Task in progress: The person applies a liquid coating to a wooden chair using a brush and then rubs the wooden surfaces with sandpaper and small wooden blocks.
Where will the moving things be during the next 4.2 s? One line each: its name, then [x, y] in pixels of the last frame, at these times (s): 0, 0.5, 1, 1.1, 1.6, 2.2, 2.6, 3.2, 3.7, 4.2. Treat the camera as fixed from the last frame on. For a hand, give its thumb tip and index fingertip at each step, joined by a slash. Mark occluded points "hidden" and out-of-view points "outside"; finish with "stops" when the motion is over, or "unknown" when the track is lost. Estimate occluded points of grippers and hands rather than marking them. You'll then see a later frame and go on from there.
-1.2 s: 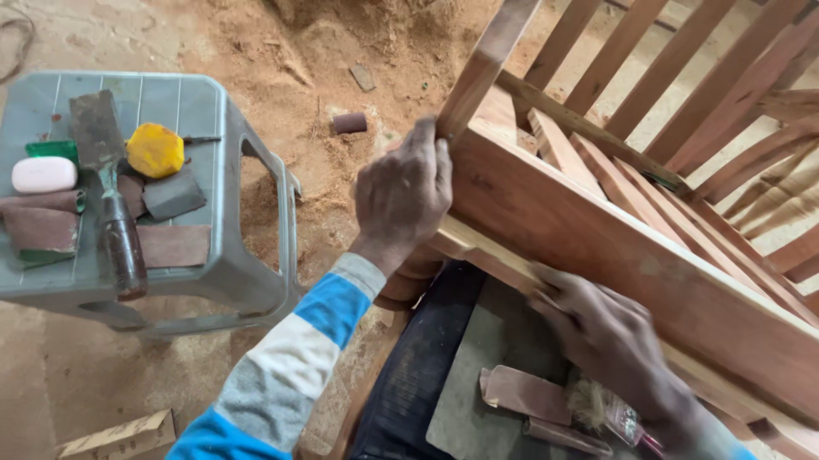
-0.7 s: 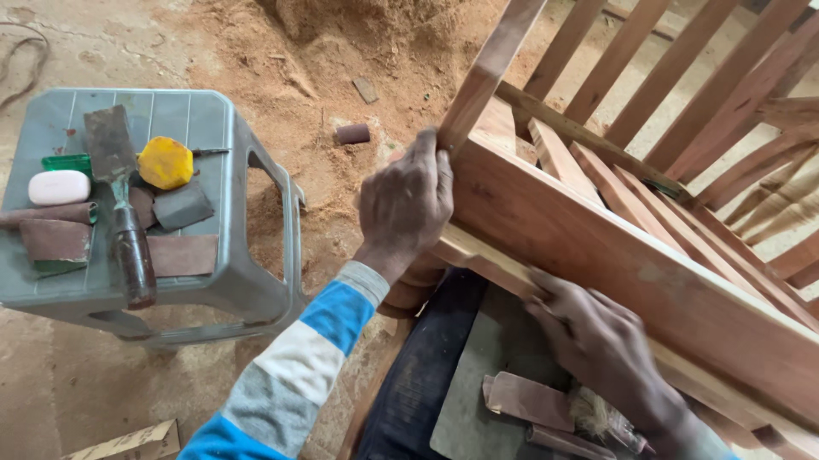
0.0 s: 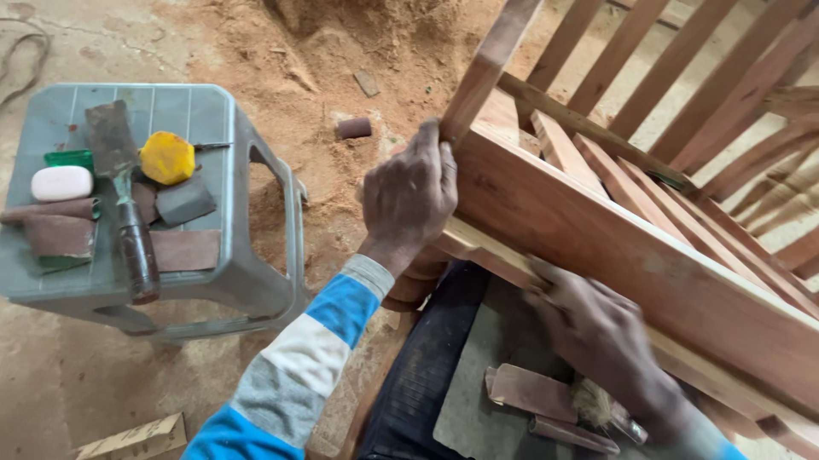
small folded piece of sandpaper: [537, 277] [545, 278] [544, 289] [543, 289] [519, 274] [459, 253] [458, 235] [551, 231] [503, 219] [496, 207]
left hand: [446, 143]/[436, 124] [488, 226]/[459, 139] [462, 259]/[452, 213] [465, 263]/[451, 214] [481, 260]/[449, 218] [430, 257]/[446, 213] [425, 259]/[443, 210] [474, 246]/[455, 218] [458, 259]/[461, 214] [453, 243]/[460, 199]
right hand: [524, 291]/[533, 265] [532, 301]/[552, 297] [523, 294]/[553, 297] [523, 295]/[555, 299] [505, 286]/[528, 279] [453, 266]/[479, 259] [455, 261]/[478, 255] [536, 239]/[542, 228] [515, 256]/[518, 225] [511, 243]/[508, 196]

